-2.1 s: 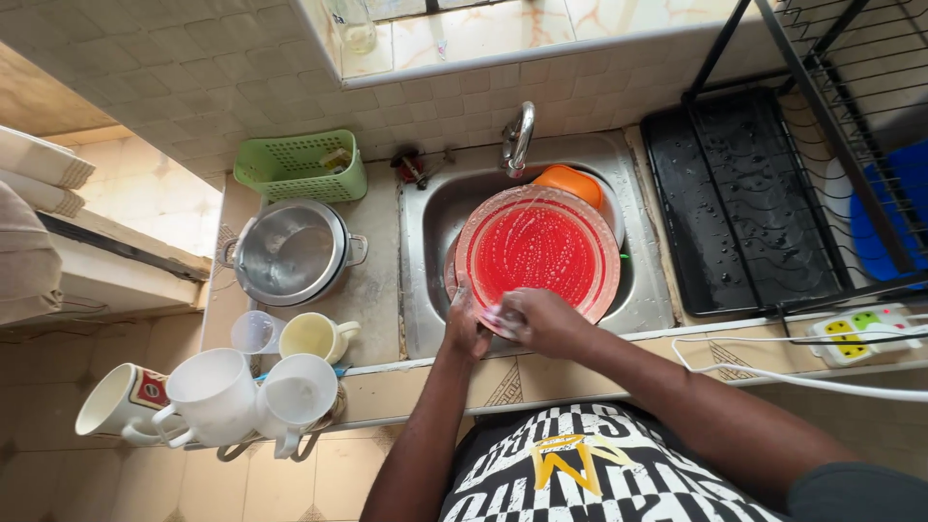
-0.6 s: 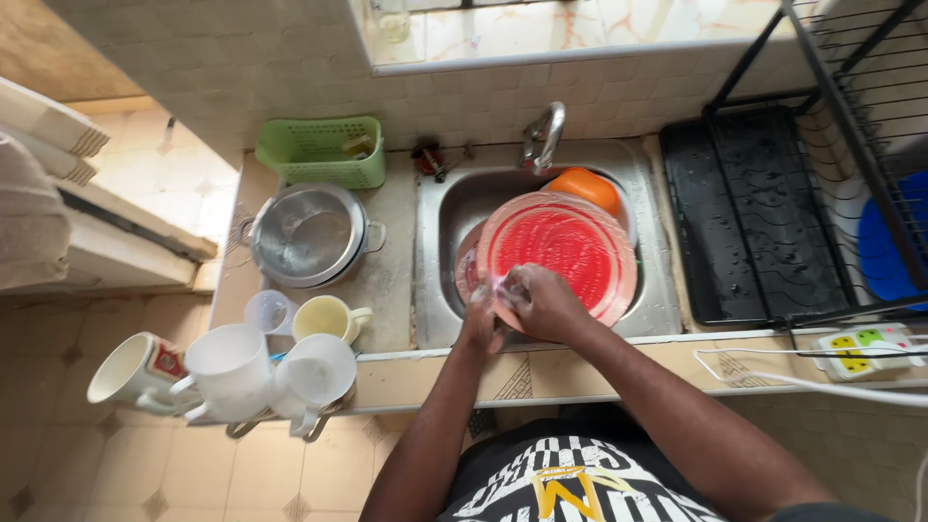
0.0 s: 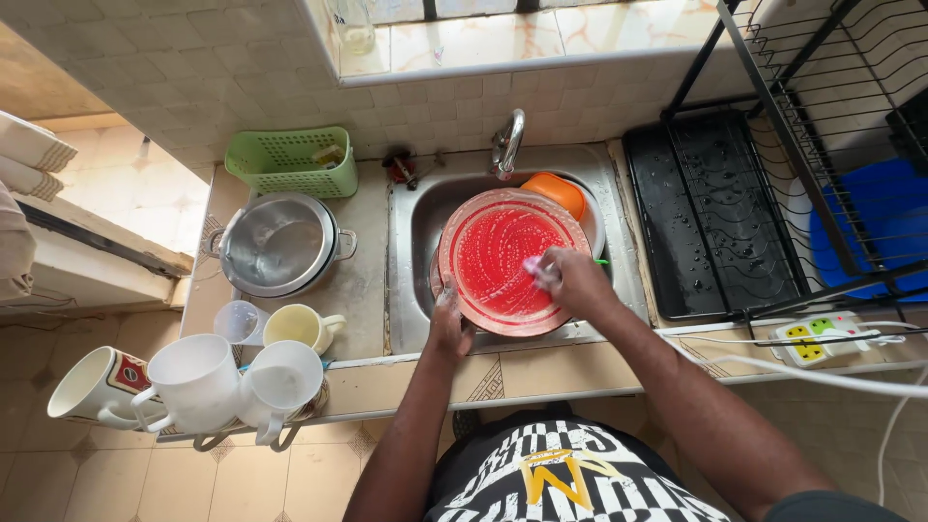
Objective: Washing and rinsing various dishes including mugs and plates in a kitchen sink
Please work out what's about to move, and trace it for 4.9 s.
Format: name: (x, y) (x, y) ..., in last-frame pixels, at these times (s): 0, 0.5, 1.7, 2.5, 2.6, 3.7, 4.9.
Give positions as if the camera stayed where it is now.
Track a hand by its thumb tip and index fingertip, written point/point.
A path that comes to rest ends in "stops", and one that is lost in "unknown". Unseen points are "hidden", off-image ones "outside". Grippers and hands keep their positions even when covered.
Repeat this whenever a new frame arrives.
pink soapy scrubbing cloth: (536, 267) (487, 219) (449, 254) (472, 314) (486, 316) (504, 211) (490, 321)
left hand: (454, 278)/(461, 270) (462, 269)/(478, 266) (474, 263)/(477, 254) (435, 268)/(465, 263) (434, 269)/(463, 261) (454, 278)/(475, 278) (456, 288)/(473, 287)
right hand: (538, 285)/(538, 276) (488, 227)/(488, 224) (459, 263)/(460, 260) (489, 322)/(491, 315) (497, 326)/(500, 318) (505, 226)/(509, 216) (502, 329)/(501, 322)

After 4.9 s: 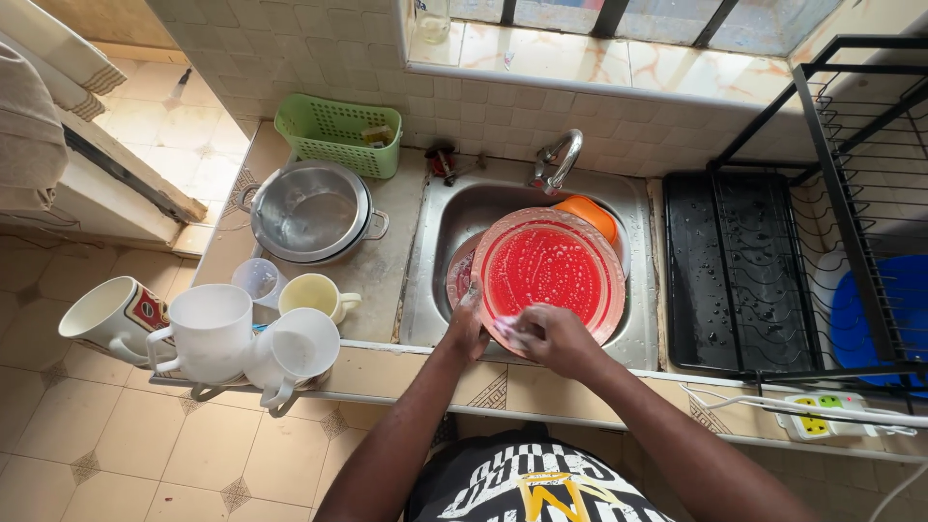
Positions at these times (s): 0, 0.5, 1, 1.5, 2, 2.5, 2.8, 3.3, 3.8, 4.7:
red plate with cream underside: (548, 281) (557, 294) (548, 282) (539, 284) (527, 265) (544, 282) (560, 293) (564, 291) (544, 294) (543, 296)
pink soapy scrubbing cloth: (509, 329) (579, 259) (492, 303) (558, 218) (553, 306) (615, 274) (626, 286) (609, 288) (588, 290) (596, 297)
left hand: (477, 289)/(492, 292) (490, 283)/(502, 285) (476, 274)/(497, 278) (482, 272)/(489, 269) (473, 270)/(470, 259) (487, 270)/(484, 267) (494, 270)/(497, 270) (474, 265)/(496, 255) (470, 269)/(518, 271) (505, 296)/(495, 270)
right hand: (519, 339)/(519, 332) (582, 271)/(582, 267) (494, 314)/(496, 308) (552, 225)/(559, 226) (552, 319)/(554, 314) (612, 294)/(615, 287) (618, 273)/(620, 267) (617, 277)/(619, 262) (602, 300)/(593, 293) (618, 337)/(600, 322)

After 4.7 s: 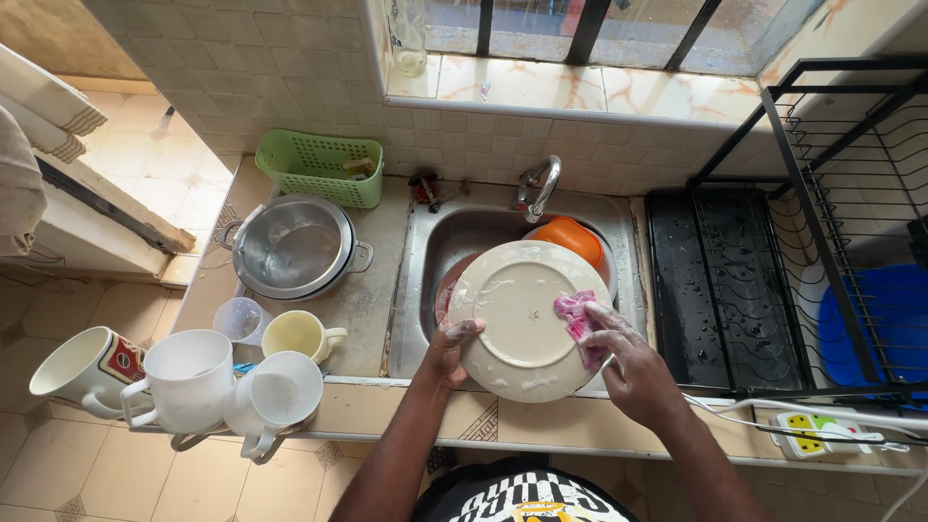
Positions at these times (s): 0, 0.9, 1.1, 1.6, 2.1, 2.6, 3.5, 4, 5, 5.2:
red plate with cream underside: (528, 320) (521, 321) (523, 323) (528, 329) (520, 322) (517, 320) (510, 316) (512, 324) (526, 333) (526, 330)
pink soapy scrubbing cloth: (580, 320) (509, 262) (476, 287) (497, 259) (464, 287) (459, 289) (450, 272) (538, 256) (522, 261) (514, 262)
left hand: (489, 323)/(479, 296) (497, 327)/(485, 298) (497, 328)/(489, 302) (505, 331)/(495, 309) (489, 323)/(461, 278) (485, 322)/(456, 278) (479, 325)/(454, 273) (481, 319)/(458, 280) (503, 323)/(478, 299) (502, 330)/(482, 306)
right hand: (603, 360)/(585, 346) (504, 269)/(504, 243) (476, 296)/(467, 276) (498, 258)/(489, 246) (466, 286)/(457, 267) (449, 289)/(444, 268) (447, 275)/(450, 261) (536, 246)/(534, 250) (524, 252)/(522, 254) (516, 253)/(517, 247)

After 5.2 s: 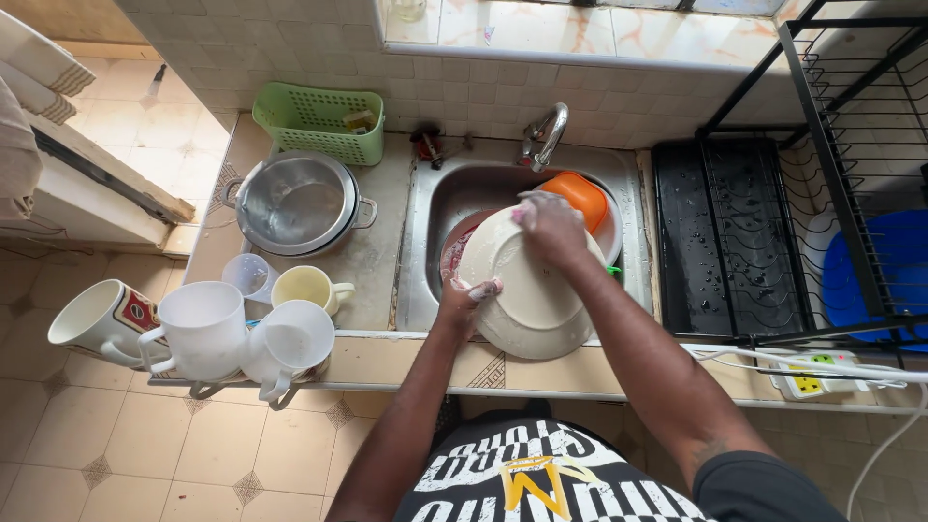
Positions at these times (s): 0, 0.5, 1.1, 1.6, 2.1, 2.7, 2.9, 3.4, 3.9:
pink soapy scrubbing cloth: (519, 216) (503, 217) (468, 247) (557, 222) (525, 224) (469, 249) (513, 224) (493, 233) (523, 220)
right hand: (522, 206)/(522, 201) (501, 218)/(507, 213) (465, 240)/(467, 234) (557, 217)/(558, 210) (522, 221)/(520, 210) (469, 245)/(473, 244) (512, 223)/(513, 222) (496, 231)/(490, 217) (517, 211)/(525, 214)

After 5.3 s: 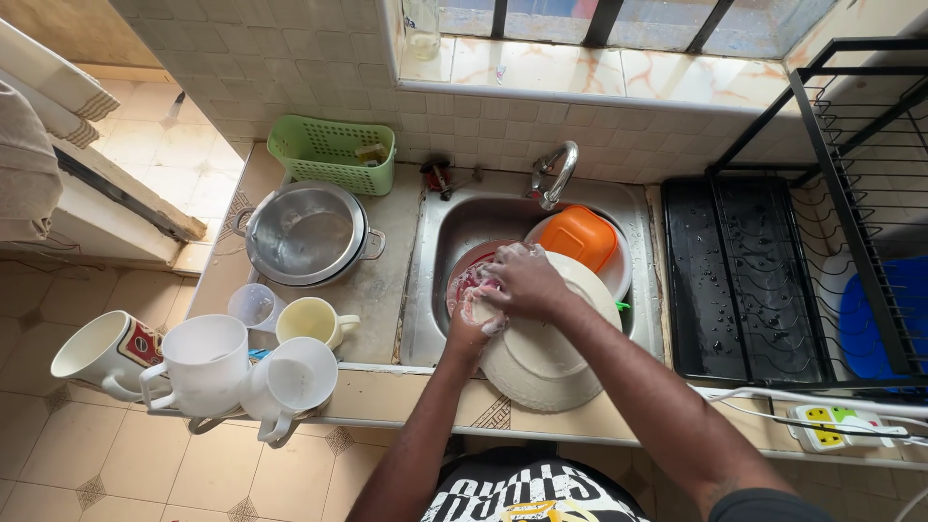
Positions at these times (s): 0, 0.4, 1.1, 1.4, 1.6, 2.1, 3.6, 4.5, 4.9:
pink soapy scrubbing cloth: (486, 284) (540, 259) (518, 256) (593, 279) (606, 303) (561, 273) (539, 289) (533, 302) (545, 286)
right hand: (481, 291)/(483, 271) (533, 258)/(539, 247) (510, 258)/(517, 254) (589, 273)/(584, 265) (604, 298)/(604, 286) (551, 273)/(566, 251) (536, 299)/(537, 296) (533, 312)/(538, 306) (540, 301)/(545, 298)

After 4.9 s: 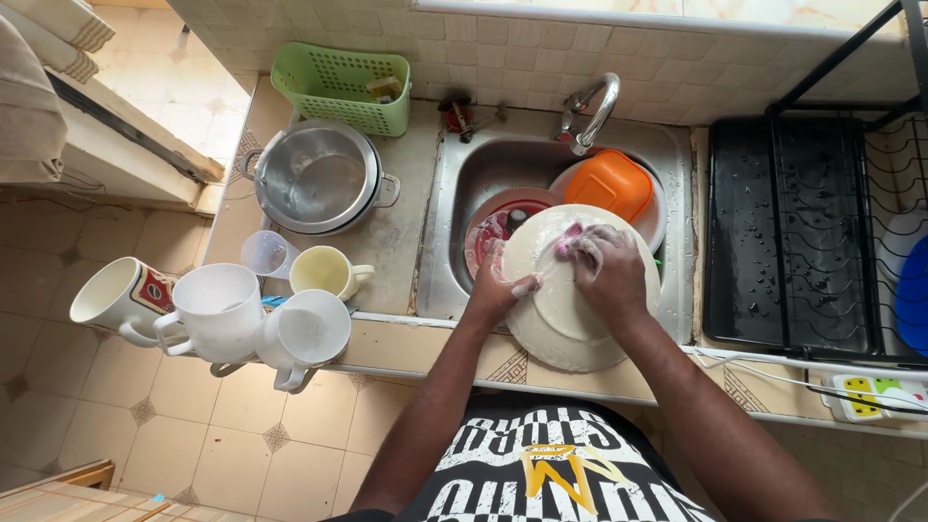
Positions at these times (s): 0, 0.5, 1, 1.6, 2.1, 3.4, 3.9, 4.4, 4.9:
pink soapy scrubbing cloth: (570, 241) (552, 256) (545, 292) (622, 262) (559, 301) (563, 208) (527, 217) (625, 224) (651, 274)
right hand: (563, 257)/(568, 253) (557, 268)/(560, 265) (551, 309)/(552, 310) (619, 268)/(621, 270) (558, 303)/(557, 305) (567, 207)/(568, 203) (523, 216)/(533, 224) (616, 225)/(611, 230) (652, 270)/(648, 265)

